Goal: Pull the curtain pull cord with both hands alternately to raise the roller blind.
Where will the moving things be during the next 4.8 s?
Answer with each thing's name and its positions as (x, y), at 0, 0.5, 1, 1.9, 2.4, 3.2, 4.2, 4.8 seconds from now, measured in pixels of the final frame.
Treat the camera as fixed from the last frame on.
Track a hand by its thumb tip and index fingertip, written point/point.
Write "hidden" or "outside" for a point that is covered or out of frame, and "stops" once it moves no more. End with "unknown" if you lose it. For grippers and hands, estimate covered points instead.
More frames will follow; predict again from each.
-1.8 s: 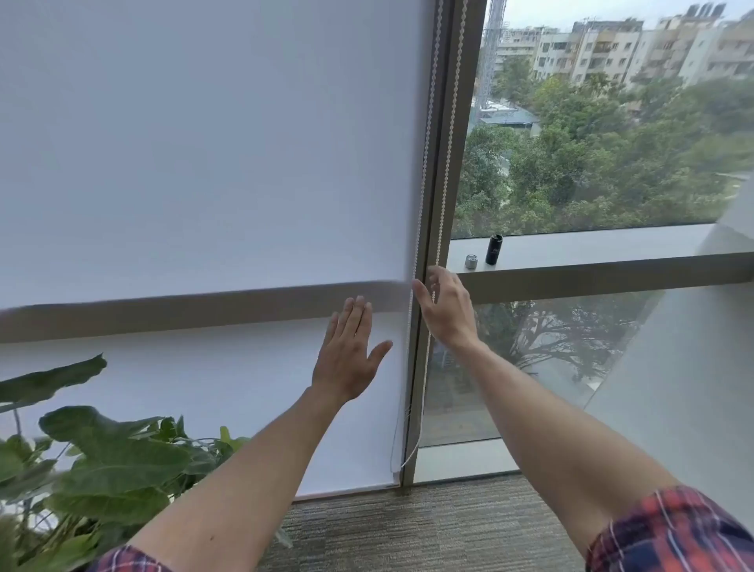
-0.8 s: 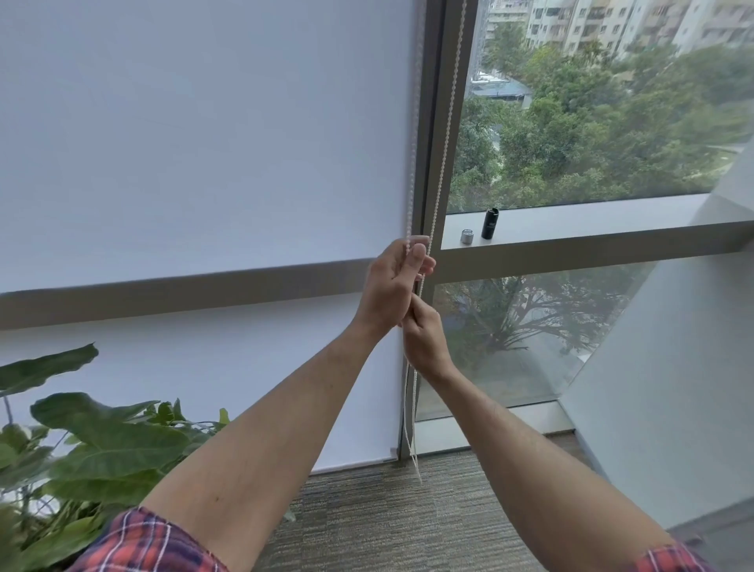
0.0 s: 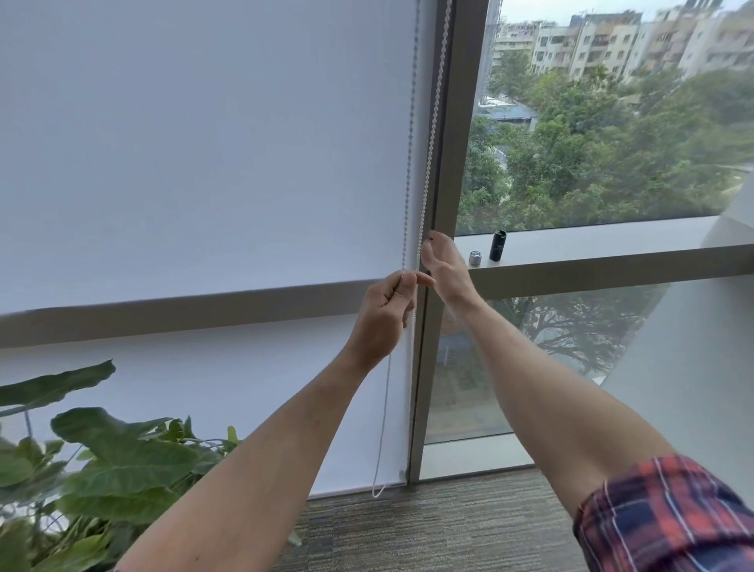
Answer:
white beaded pull cord: (415, 274) (430, 275) (430, 290) (432, 290) (426, 320) (425, 311) (429, 305) (437, 294)
white roller blind: (212, 248) (212, 248) (231, 265) (232, 265) (228, 272) (230, 273) (233, 260) (246, 260)
left hand: (407, 272)/(431, 284) (398, 266)/(384, 248) (423, 267)/(442, 278) (428, 281)/(443, 299) (423, 338)/(433, 358) (441, 415)/(444, 433) (428, 307)/(441, 341) (429, 375)/(441, 401)
right hand: (424, 244)/(425, 237) (427, 263)/(413, 286) (421, 304)/(403, 314) (408, 365)/(413, 387) (427, 370)/(407, 343) (421, 314)/(416, 342) (412, 380)/(411, 404) (440, 288)/(410, 300)

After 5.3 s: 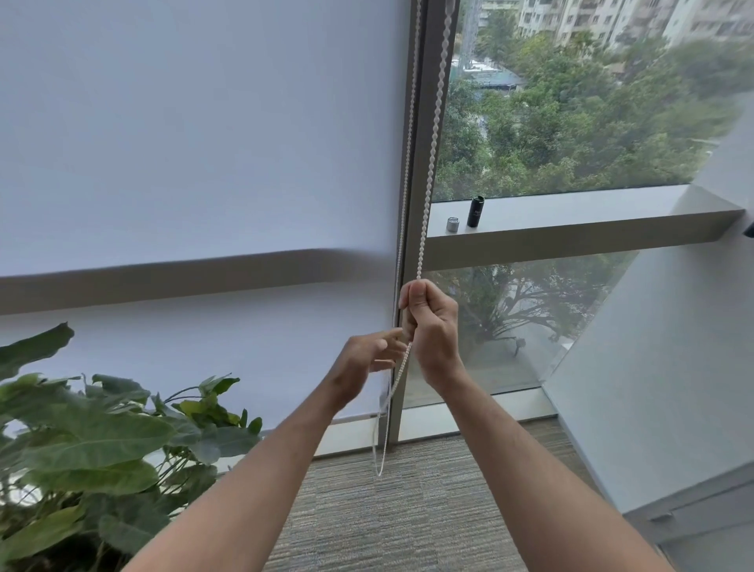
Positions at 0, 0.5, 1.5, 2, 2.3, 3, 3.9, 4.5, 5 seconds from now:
white beaded pull cord: (418, 277) (409, 253) (419, 262) (430, 246) (424, 268) (415, 244) (419, 239) (421, 256) (416, 252)
white roller blind: (200, 215) (194, 208) (199, 206) (199, 201) (198, 195) (201, 187) (200, 172) (206, 171) (196, 164)
left hand: (385, 342)/(408, 339) (410, 218)/(438, 231) (416, 312)/(431, 333) (409, 331)/(431, 326) (400, 261)/(420, 248) (412, 237)/(434, 265) (410, 321)/(421, 348) (402, 234)/(429, 238) (412, 250)/(426, 286)
right hand: (414, 280)/(402, 305) (397, 334)/(390, 359) (432, 206)/(396, 209) (424, 235)/(410, 265) (412, 280)/(402, 308) (407, 328)/(377, 350) (416, 226)/(404, 260) (411, 309)/(403, 337) (410, 327)/(390, 353)

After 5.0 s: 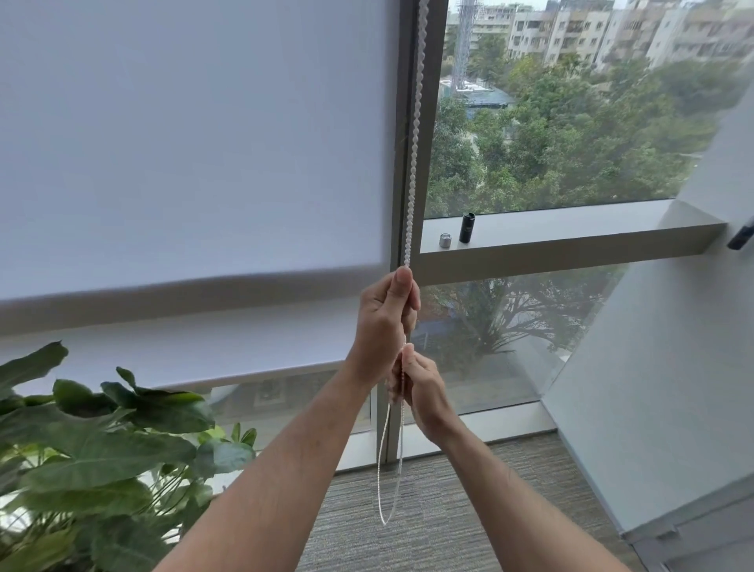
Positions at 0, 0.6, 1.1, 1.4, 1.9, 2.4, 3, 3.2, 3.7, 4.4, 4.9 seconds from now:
white beaded pull cord: (406, 269) (411, 257) (424, 267) (413, 271) (411, 263) (407, 275) (420, 236) (412, 254) (413, 251) (404, 255) (424, 182)
white roller blind: (194, 189) (193, 181) (207, 166) (201, 163) (204, 155) (206, 146) (201, 136) (200, 128) (204, 115) (190, 71) outside
left hand: (403, 267)/(416, 301) (407, 358)/(411, 392) (399, 361)/(422, 362) (383, 270)/(414, 273) (410, 259)/(432, 282) (406, 312)/(422, 332) (412, 332)/(424, 356) (387, 328)/(412, 335) (411, 220)/(437, 234) (405, 283)/(415, 305) (419, 308)/(426, 327)
right hand: (403, 341)/(383, 368) (412, 236)/(388, 257) (419, 274)/(406, 300) (404, 304)/(393, 332) (399, 351)/(388, 375) (428, 273)/(398, 268) (419, 224)/(401, 248) (408, 258)/(394, 282) (401, 344)/(394, 365) (429, 257)/(413, 257) (431, 129)/(409, 174)

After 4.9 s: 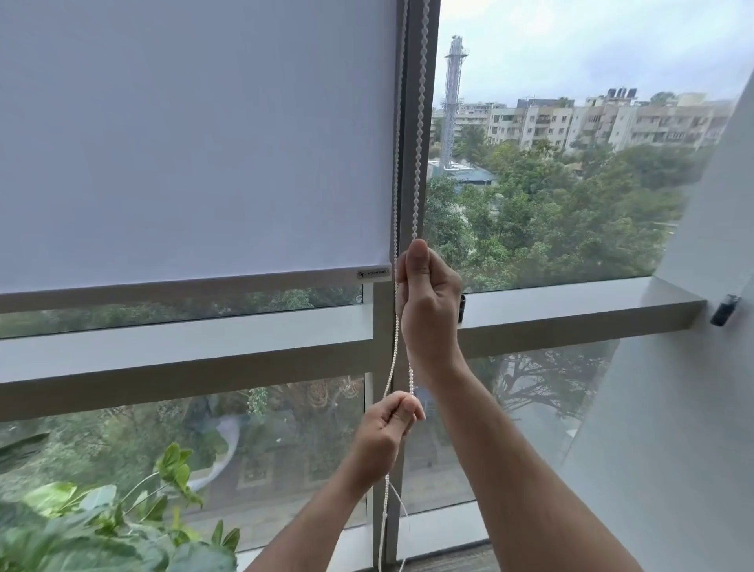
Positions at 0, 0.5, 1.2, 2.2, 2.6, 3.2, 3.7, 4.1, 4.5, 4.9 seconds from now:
white beaded pull cord: (415, 283) (408, 267) (404, 241) (418, 205) (416, 170) (429, 48) outside outside outside outside
white roller blind: (196, 146) (178, 86) (142, 18) outside outside outside outside hidden hidden hidden
left hand: (414, 400)/(422, 422) (393, 253)/(415, 248) (405, 256)/(422, 282) (381, 222)/(419, 237) outside/(467, 25) (426, 19)/(474, 76) (426, 63)/(471, 123) (425, 134)/(465, 191) outside outside
right hand: (418, 243)/(400, 282) (406, 332)/(400, 371) (424, 312)/(371, 327) (415, 210)/(393, 245) (406, 271)/(392, 311) outside/(421, 38) outside outside outside/(398, 4) outside/(405, 61)

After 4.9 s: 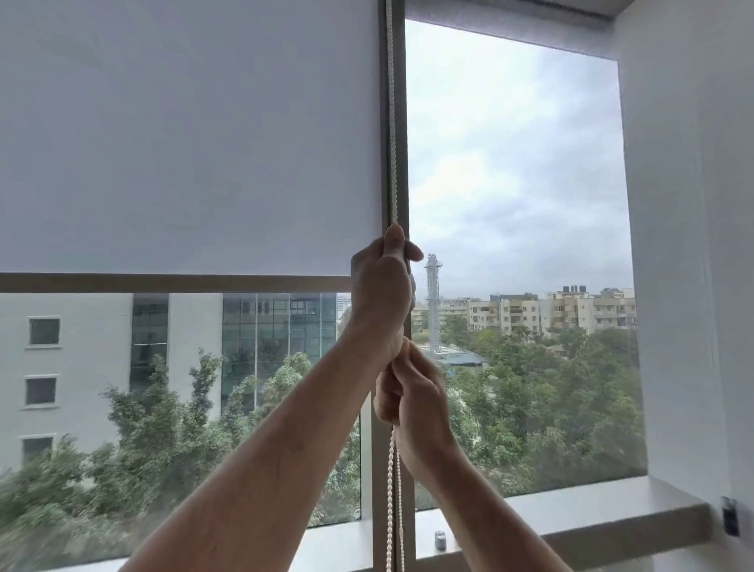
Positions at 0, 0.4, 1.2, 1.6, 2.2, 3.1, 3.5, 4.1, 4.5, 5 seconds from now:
white beaded pull cord: (397, 289) (397, 280) (407, 246) (400, 264) (395, 236) (404, 179) (401, 186) (407, 139) (404, 166) (404, 157)
white roller blind: (190, 145) (171, 122) (154, 73) (161, 55) (148, 37) outside outside outside outside outside
left hand: (393, 231)/(419, 260) (398, 289)/(423, 322) (378, 335)/(413, 350) (386, 181)/(408, 197) (394, 230)/(422, 246) (358, 255)/(390, 256) (390, 102)/(413, 127) (405, 135)/(441, 153) (404, 185)/(435, 206) (398, 241)/(427, 278)
right hand: (389, 342)/(387, 377) (427, 218)/(386, 237) (404, 241)/(387, 259) (399, 283)/(382, 311) (428, 187)/(385, 218) (405, 169)/(388, 165) (398, 213)/(380, 228) (452, 103)/(398, 144) (415, 46)/(382, 75) (411, 159)/(390, 128)

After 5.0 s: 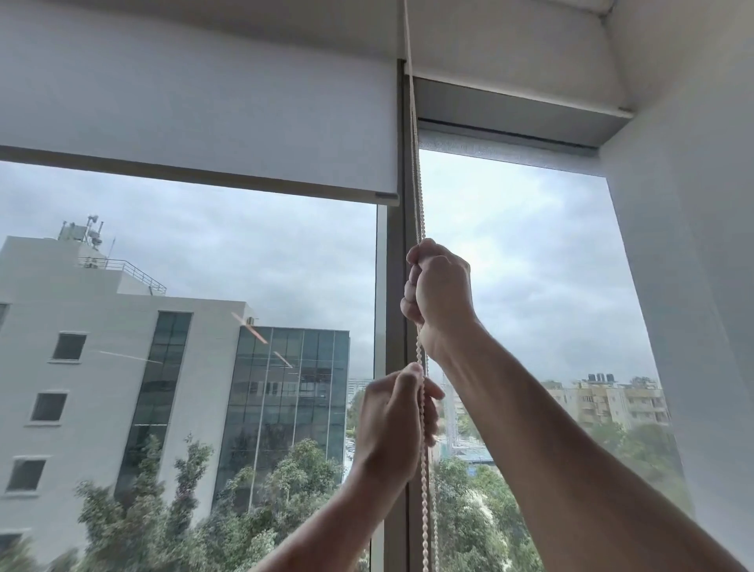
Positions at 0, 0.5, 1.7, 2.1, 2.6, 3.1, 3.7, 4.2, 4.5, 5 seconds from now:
white beaded pull cord: (422, 289) (426, 285) (436, 256) (430, 230) (420, 228) (433, 227) (432, 253) (422, 246) (426, 248) (430, 244)
white roller blind: (199, 92) (214, 72) (172, 8) outside outside outside (210, 3) outside outside outside
left hand: (417, 364)/(446, 400) (407, 199)/(430, 224) (434, 295)/(462, 329) (395, 189)/(418, 222) (418, 186)/(452, 176) (438, 237)/(468, 243) (434, 294)/(466, 318) (421, 187)/(439, 214) (423, 220)/(443, 234) (432, 251)/(457, 273)
right hand: (428, 287)/(410, 266) (424, 320)/(408, 328) (437, 184)/(420, 179) (431, 237)/(412, 236) (422, 264)/(404, 287) (449, 167)/(421, 206) (440, 221)/(425, 206) (418, 269)/(401, 284) (423, 278)/(416, 318) (445, 193)/(416, 228)

